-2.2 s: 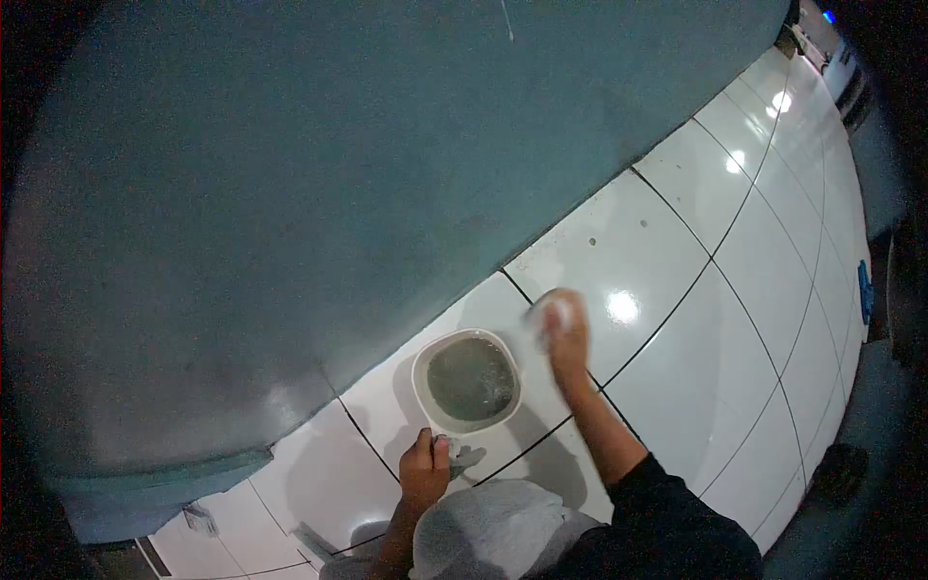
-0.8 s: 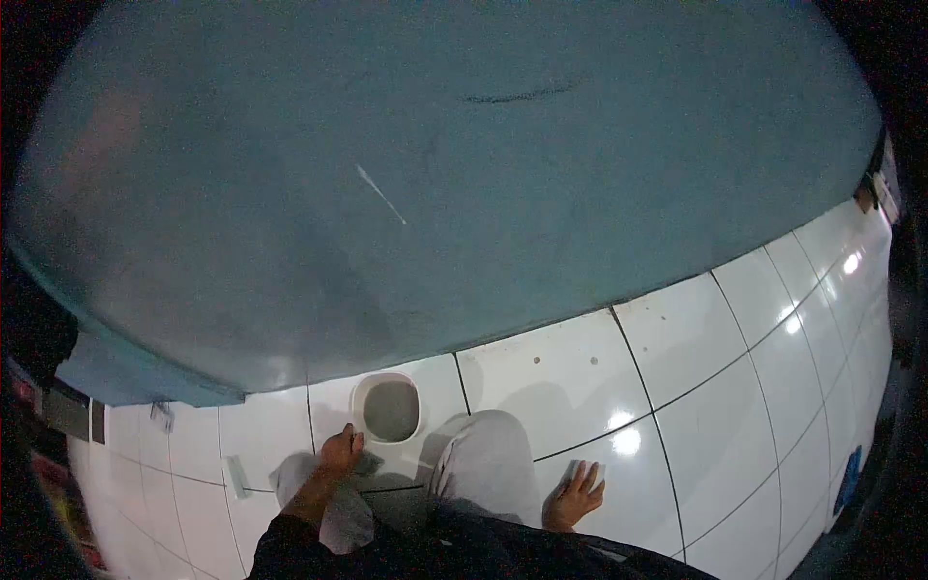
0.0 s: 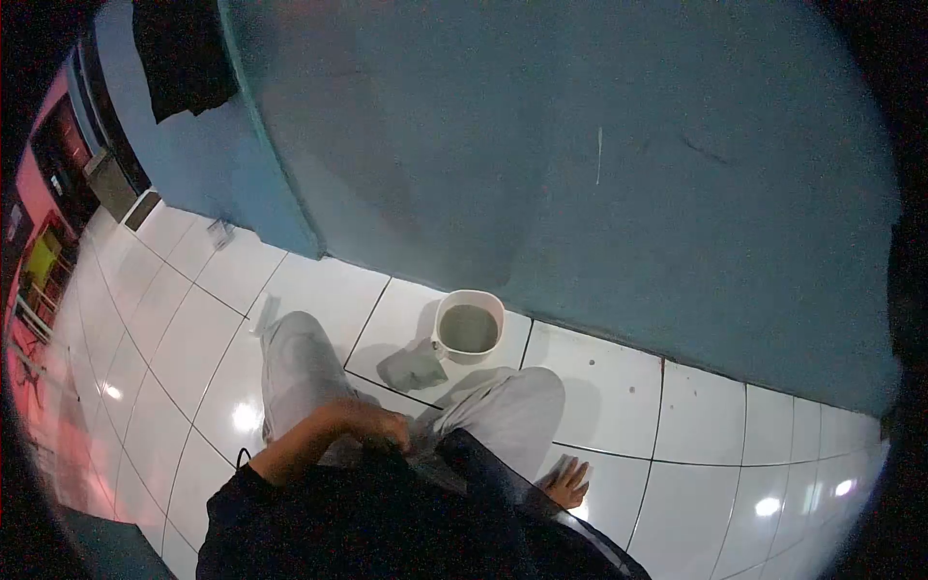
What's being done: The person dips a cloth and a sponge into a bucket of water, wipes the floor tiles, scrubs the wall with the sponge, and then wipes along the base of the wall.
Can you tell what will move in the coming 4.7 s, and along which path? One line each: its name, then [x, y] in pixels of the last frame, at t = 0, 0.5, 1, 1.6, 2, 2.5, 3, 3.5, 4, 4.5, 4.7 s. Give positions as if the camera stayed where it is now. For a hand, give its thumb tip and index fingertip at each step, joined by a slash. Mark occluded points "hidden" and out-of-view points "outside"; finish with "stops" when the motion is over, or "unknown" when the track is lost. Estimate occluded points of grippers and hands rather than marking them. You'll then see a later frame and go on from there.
white folded cloth: [568, 473] [565, 473] [600, 419] [579, 348] [557, 337] [568, 338] [572, 338] [582, 342] [570, 342] [588, 351] [574, 375]
left hand: [391, 446]/[407, 441] [464, 445]/[481, 445] [511, 422]/[534, 420] [540, 375]/[546, 364] stops
right hand: [558, 470]/[579, 455] [556, 467]/[577, 455] [587, 419]/[607, 403] [564, 349]/[580, 330] [544, 342]/[552, 321] [554, 342]/[565, 325] [560, 343]/[569, 326] [567, 347]/[582, 330] [560, 344]/[568, 331] [577, 356]/[588, 334] [565, 383]/[574, 362]

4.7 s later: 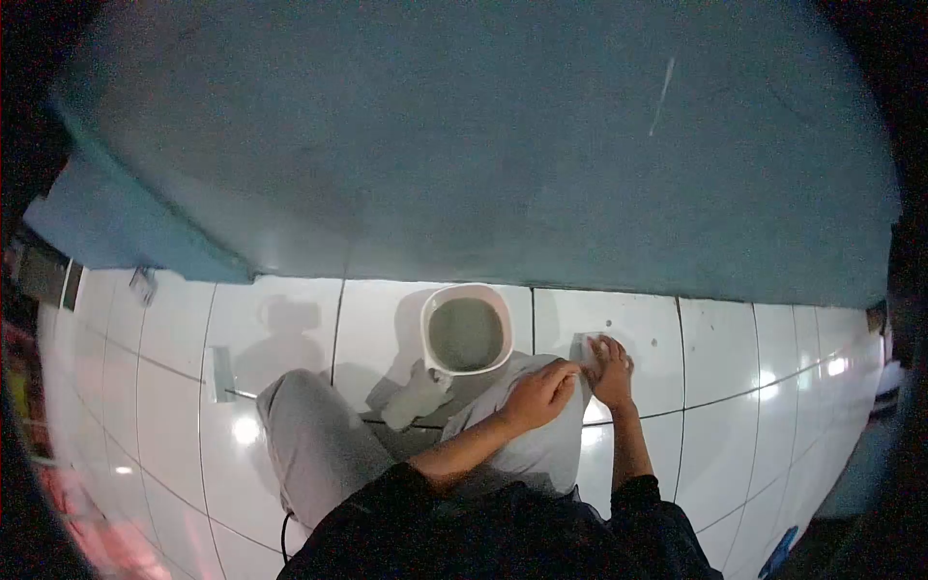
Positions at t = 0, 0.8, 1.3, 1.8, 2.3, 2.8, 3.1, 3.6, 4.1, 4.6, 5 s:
small sponge piece: hidden [440, 371] [458, 363] [574, 323] [552, 308] [547, 297] [549, 314] [581, 290] [571, 289] [549, 289] [541, 290]
left hand: [573, 378]/[572, 367] [423, 403]/[409, 378] [427, 405]/[413, 374] [572, 409]/[583, 379] [566, 396]/[575, 382] stops
right hand: [590, 363]/[596, 336] [448, 386]/[441, 371] [471, 373]/[468, 358] [574, 325]/[576, 309] [556, 314]/[555, 307] [549, 308]/[549, 300] [551, 326]/[546, 316] [576, 294]/[577, 291] [567, 296]/[570, 289] [551, 302]/[546, 294] [549, 300]/[545, 291]

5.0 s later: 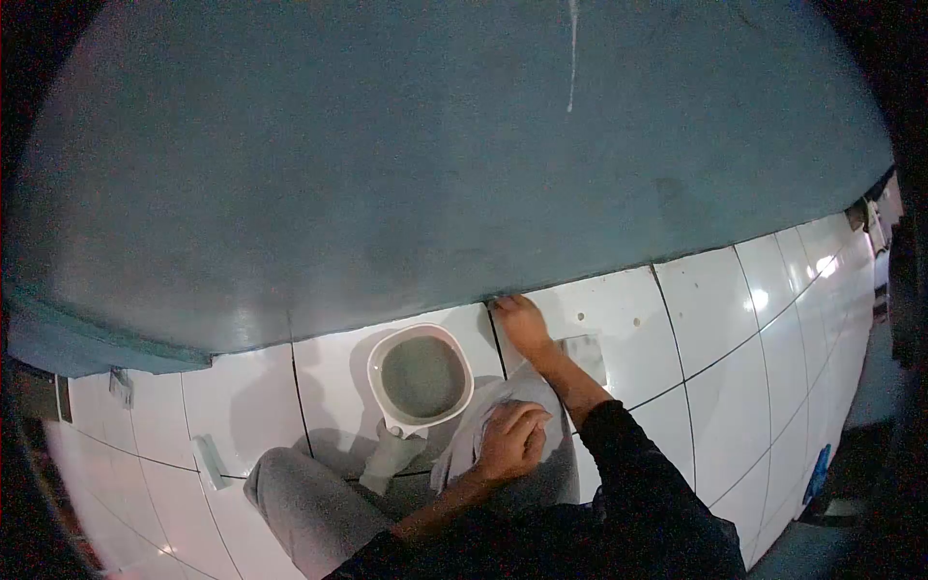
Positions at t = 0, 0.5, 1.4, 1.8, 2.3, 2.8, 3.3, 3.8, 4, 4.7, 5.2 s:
small sponge piece: [497, 300] [526, 292] [549, 286] [562, 286] [569, 286] [575, 284] [564, 284] [565, 286] [572, 284] [510, 299] [509, 299]
right hand: [508, 309]/[502, 299] [524, 301]/[526, 295] [542, 294]/[545, 289] [554, 290]/[559, 285] [565, 287]/[567, 287] [565, 285]/[569, 282] [561, 291]/[556, 285] [559, 291]/[561, 284] [569, 286]/[570, 285] [506, 309]/[507, 305] [508, 309]/[502, 301]

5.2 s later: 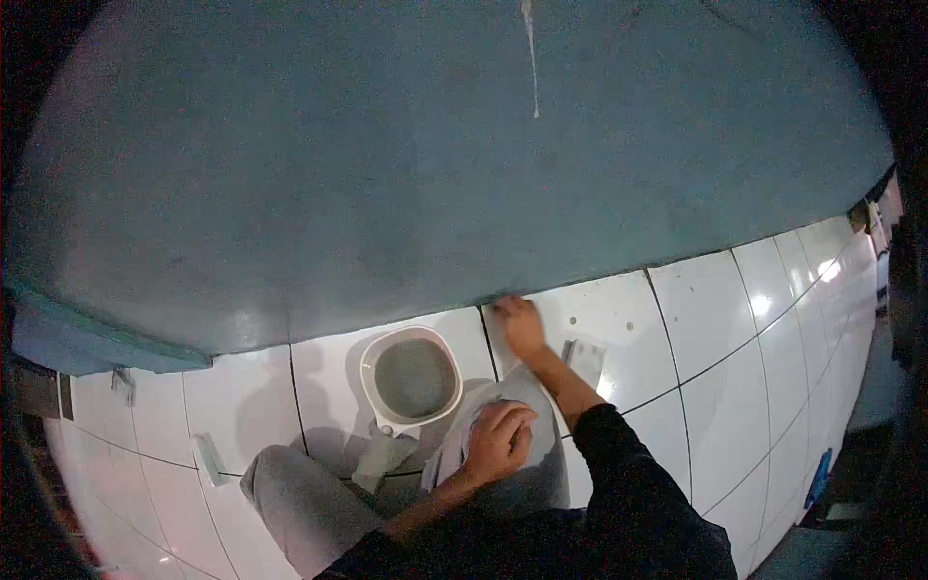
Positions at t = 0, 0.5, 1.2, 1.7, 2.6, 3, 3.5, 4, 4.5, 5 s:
small sponge piece: [502, 303] [504, 300] [493, 300] [529, 296] [561, 291] [559, 288] [577, 285] [585, 283] [577, 286] [572, 293]
right hand: [500, 313]/[495, 305] [501, 311]/[498, 303] [498, 315]/[489, 306] [530, 304]/[526, 298] [558, 300]/[559, 290] [558, 296]/[559, 288] [566, 290]/[569, 291] [581, 292]/[583, 285] [572, 294]/[574, 287] [573, 305]/[569, 297]

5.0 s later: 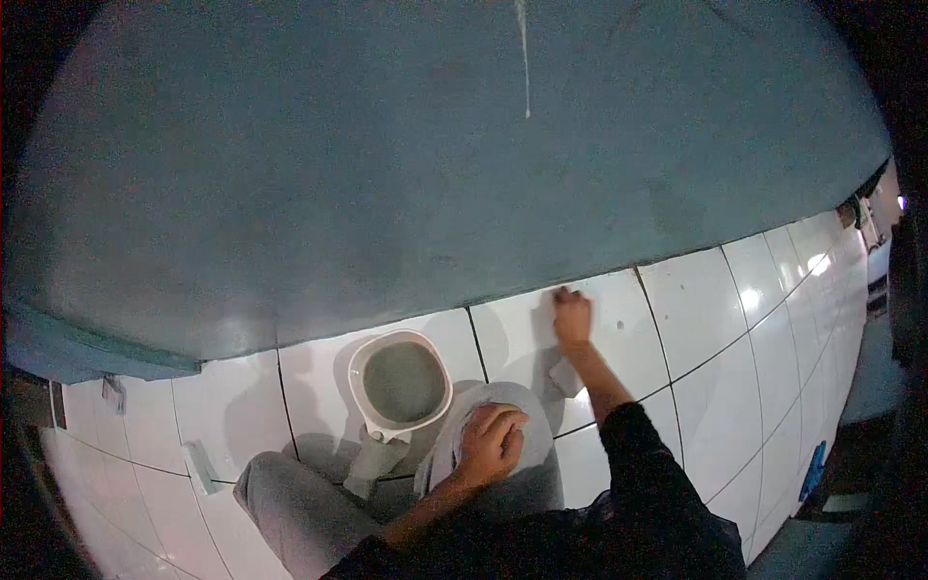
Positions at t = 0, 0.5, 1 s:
small sponge piece: [561, 293] [542, 312] [562, 328]
right hand: [562, 305]/[559, 296] [545, 324]/[543, 312] [563, 335]/[560, 327]

